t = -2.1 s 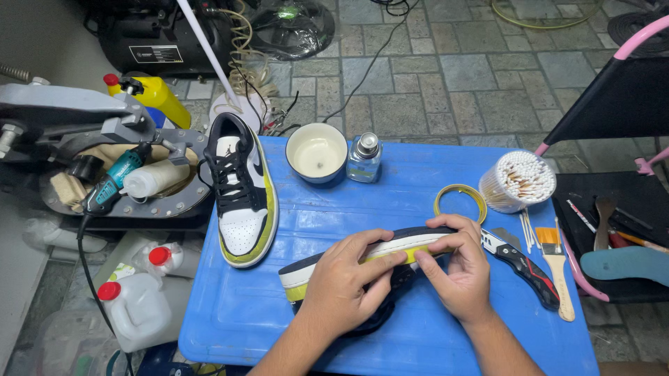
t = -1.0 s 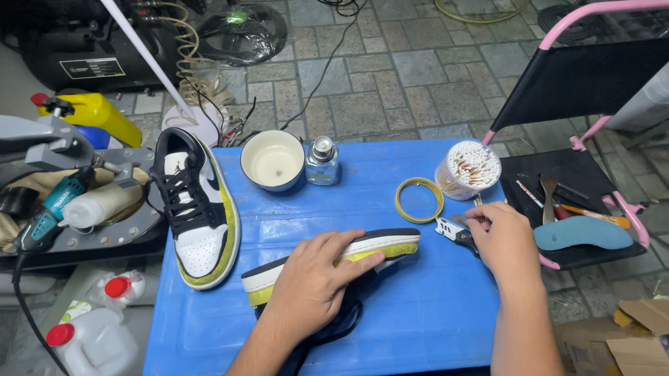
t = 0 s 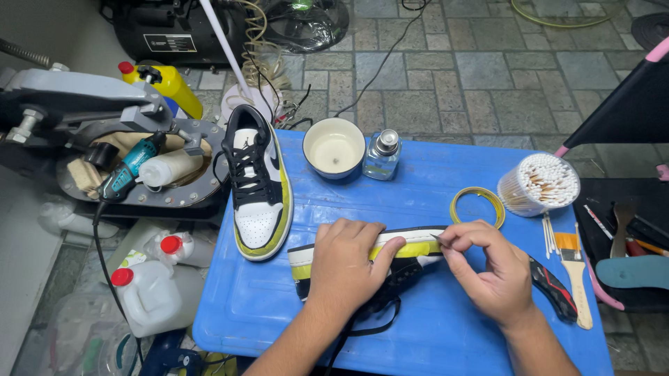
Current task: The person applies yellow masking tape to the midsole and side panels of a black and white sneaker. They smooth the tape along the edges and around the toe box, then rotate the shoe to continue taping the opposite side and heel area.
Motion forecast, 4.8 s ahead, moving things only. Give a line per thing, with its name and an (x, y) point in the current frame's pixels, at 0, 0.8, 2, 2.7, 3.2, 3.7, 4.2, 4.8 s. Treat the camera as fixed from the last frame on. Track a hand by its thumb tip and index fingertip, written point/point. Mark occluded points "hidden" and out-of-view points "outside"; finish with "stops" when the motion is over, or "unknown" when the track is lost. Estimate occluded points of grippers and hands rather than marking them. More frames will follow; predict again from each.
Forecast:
small metal razor blade: (439, 239) (410, 248) (416, 247) (422, 245) (423, 242) (424, 237) (427, 233) (439, 231)
left hand: (400, 242)/(383, 231) (394, 235)/(377, 228) (393, 235)/(377, 229) (394, 235)/(377, 228) (409, 248)/(410, 211) (414, 265)/(412, 205) stops
right hand: (446, 248)/(456, 244) (414, 264)/(418, 251) (418, 259)/(425, 249) (426, 255)/(432, 247) (426, 251)/(434, 242) (426, 248)/(434, 240) (430, 244)/(436, 235) (442, 240)/(448, 230)

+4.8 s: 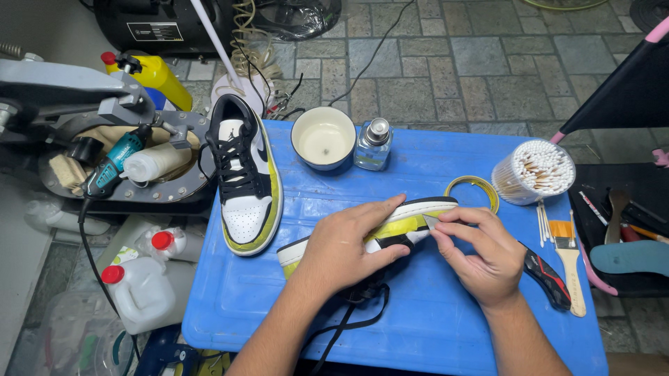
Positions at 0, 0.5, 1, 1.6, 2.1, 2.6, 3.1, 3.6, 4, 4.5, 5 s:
small metal razor blade: (432, 222) (434, 220) (433, 222) (443, 219) (441, 219) (417, 230) (412, 226) (438, 216) (446, 215) (451, 215) (452, 215)
right hand: (435, 232)/(441, 222) (440, 230)/(446, 221) (437, 231)/(444, 222) (448, 227)/(455, 218) (447, 227)/(454, 218) (425, 238)/(432, 230) (416, 234)/(422, 225) (443, 224)/(450, 218) (451, 223)/(458, 216) (456, 224)/(464, 216) (458, 223)/(465, 216)

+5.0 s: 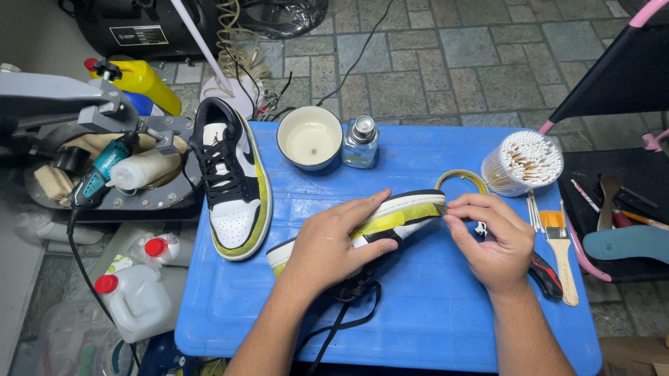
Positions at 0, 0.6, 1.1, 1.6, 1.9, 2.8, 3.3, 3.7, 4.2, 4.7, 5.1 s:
black and white sneaker with yellow tape: (359, 243) (359, 244) (360, 266) (358, 265) (351, 255) (372, 259) (379, 245) (386, 258) (431, 249) (450, 231) (420, 205)
small metal razor blade: (441, 209) (448, 210) (453, 204) (448, 198) (433, 207) (461, 190) (459, 191) (467, 217) (524, 270) (516, 273) (452, 256)
left hand: (395, 247)/(387, 190) (396, 248)/(387, 191) (393, 241)/(373, 210) (378, 219)/(381, 214) (344, 266)/(338, 226) (310, 250)/(297, 253) (360, 286)/(342, 260) (280, 235)/(277, 226) (367, 210)/(350, 190) (421, 220)/(384, 181) (402, 229)/(384, 179)
right hand: (448, 216)/(454, 210) (457, 215)/(462, 210) (466, 206)/(467, 198) (458, 203)/(461, 196) (443, 211)/(446, 201) (467, 194)/(474, 190) (467, 194)/(473, 191) (476, 221)/(483, 216) (528, 272)/(534, 273) (526, 272)/(527, 271) (461, 259)/(464, 256)

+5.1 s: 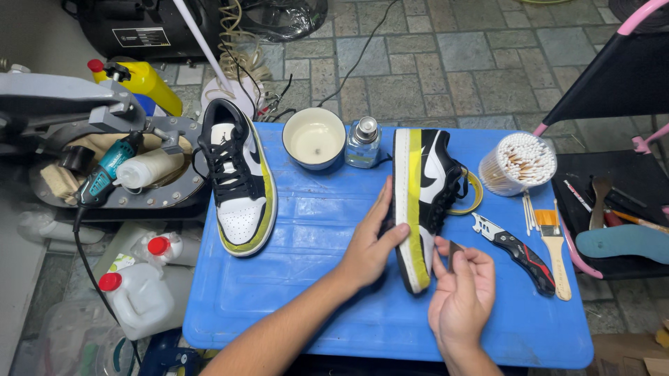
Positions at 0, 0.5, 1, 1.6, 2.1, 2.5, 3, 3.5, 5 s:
black and white sneaker with yellow tape: (423, 204) (413, 192) stops
small metal razor blade: (454, 254) (425, 242) (402, 229) (404, 235) (404, 239) (404, 243) (406, 245) (405, 239) (405, 259)
left hand: (406, 226)/(388, 177) (388, 237)/(384, 176) (383, 241)/(386, 177) (382, 245)/(391, 186) (381, 245)/(390, 185) (381, 245)/(390, 185) (382, 244)/(391, 186) (387, 299)/(387, 181) (392, 291)/(389, 180)
right hand: (463, 257)/(465, 254) (430, 248)/(434, 229) (409, 230)/(407, 217) (407, 227)/(406, 216) (407, 233)/(405, 220) (406, 236)/(404, 224) (408, 235)/(406, 225) (407, 231)/(405, 221) (408, 252)/(405, 240)

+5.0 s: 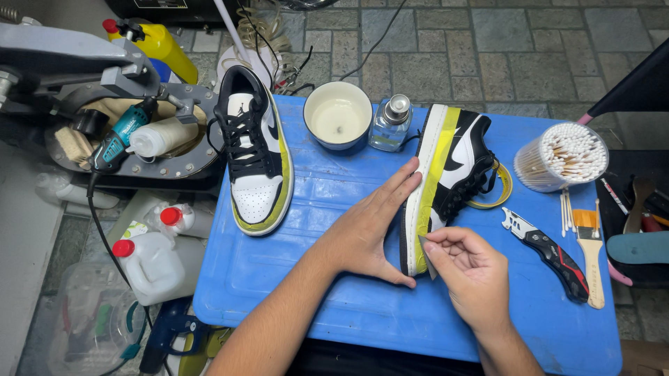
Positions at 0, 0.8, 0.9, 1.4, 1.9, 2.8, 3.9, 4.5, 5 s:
small metal razor blade: (428, 256) (424, 261) (424, 261) (418, 253) (418, 260) (419, 266) (422, 269) (425, 261) (419, 256)
right hand: (431, 249)/(429, 235) (425, 255)/(421, 241) (424, 256)/(421, 243) (424, 262)/(420, 249) (424, 269)/(421, 255) (423, 275)/(424, 263) (428, 274)/(429, 265) (431, 265)/(432, 254) (427, 260)/(428, 249)

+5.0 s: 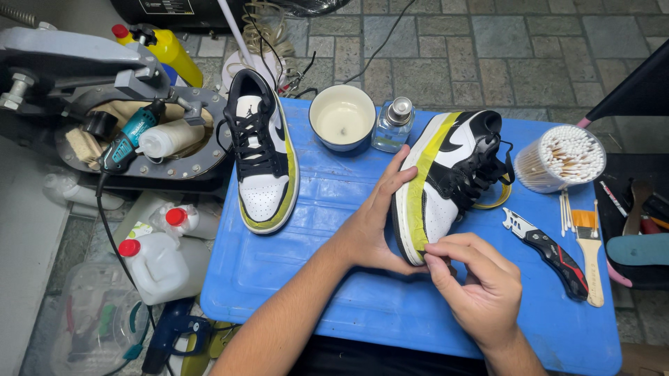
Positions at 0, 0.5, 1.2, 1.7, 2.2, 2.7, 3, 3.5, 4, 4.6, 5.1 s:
black and white sneaker with yellow tape: (447, 182) (449, 181) (449, 181) (448, 181) (450, 181) (450, 181) (451, 181) (452, 179) (453, 179) (453, 179) (459, 190)
small metal razor blade: (422, 253) (422, 251) (423, 256) (424, 258) (423, 251) (423, 256) (424, 257) (427, 254) (425, 252) (427, 255) (435, 260)
right hand: (430, 258)/(431, 246) (430, 257)/(431, 245) (431, 259)/(430, 250) (432, 260)/(433, 252) (431, 256)/(432, 247) (432, 261)/(431, 252) (433, 262)/(432, 252) (434, 258)/(434, 248) (433, 255)/(435, 246) (435, 258)/(437, 250) (442, 264)/(444, 255)

